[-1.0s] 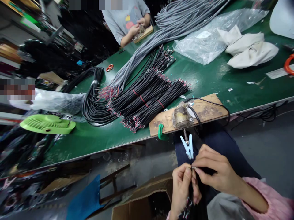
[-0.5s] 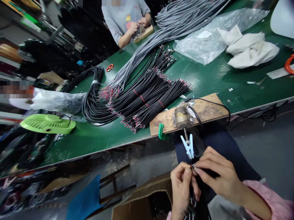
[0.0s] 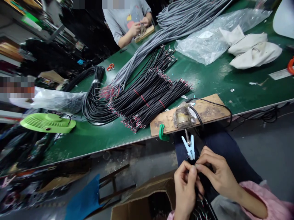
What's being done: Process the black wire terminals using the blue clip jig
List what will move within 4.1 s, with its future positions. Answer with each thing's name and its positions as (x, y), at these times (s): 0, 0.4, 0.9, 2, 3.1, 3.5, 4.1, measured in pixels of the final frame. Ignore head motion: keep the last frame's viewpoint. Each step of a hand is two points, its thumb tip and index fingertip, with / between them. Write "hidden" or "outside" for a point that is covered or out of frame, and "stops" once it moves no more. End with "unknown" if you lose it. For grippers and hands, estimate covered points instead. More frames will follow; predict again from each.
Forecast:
black wire bundle with red band: (200, 205) (200, 204) (202, 204) (195, 196) (191, 191) (189, 200) (189, 182)
left hand: (194, 167)/(194, 178) (191, 165)/(193, 176) (192, 164)/(194, 176) (195, 168)/(191, 174) (195, 165)/(195, 170) (190, 168)/(190, 173) (175, 218)/outside
right hand: (197, 163)/(199, 172) (198, 165)/(196, 169) (197, 165)/(195, 168) (191, 138)/(182, 146) (200, 137)/(191, 149) (195, 171)/(196, 189) (188, 177)/(186, 168)

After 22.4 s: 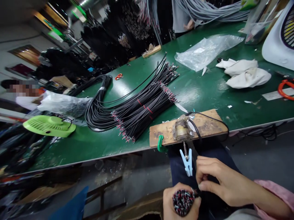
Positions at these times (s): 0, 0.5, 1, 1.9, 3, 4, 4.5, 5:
black wire bundle with red band: hidden (190, 207) (181, 204) hidden (180, 195) (180, 200) (173, 188) (174, 193)
right hand: (199, 183)/(204, 191) (200, 193)/(205, 192) (188, 152)/(180, 164) (191, 148)/(182, 165) (195, 175)/(196, 185) (193, 165)/(189, 174) (190, 150)/(183, 164) (195, 171)/(191, 172)

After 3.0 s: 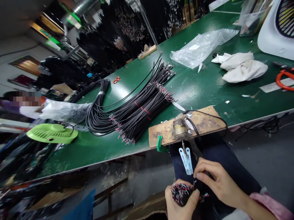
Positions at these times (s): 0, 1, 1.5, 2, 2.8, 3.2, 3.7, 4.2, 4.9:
black wire bundle with red band: (182, 194) (182, 199) (174, 187) (176, 192) (183, 191) (181, 194) stops
left hand: (195, 189)/(187, 189) (197, 192)/(195, 195) (192, 179)/(186, 182) (193, 185)/(188, 186) (198, 190)/(191, 190) (193, 190)/(190, 193) (193, 186)/(188, 186) (195, 185)/(191, 189) (196, 187)/(191, 190)
right hand: (196, 173)/(198, 183) (192, 164)/(189, 172) (188, 149)/(183, 163) (195, 170)/(192, 171) (196, 186)/(193, 192) (194, 197)/(190, 184) (198, 183)/(194, 184) (194, 174)/(195, 180) (199, 185)/(193, 186)

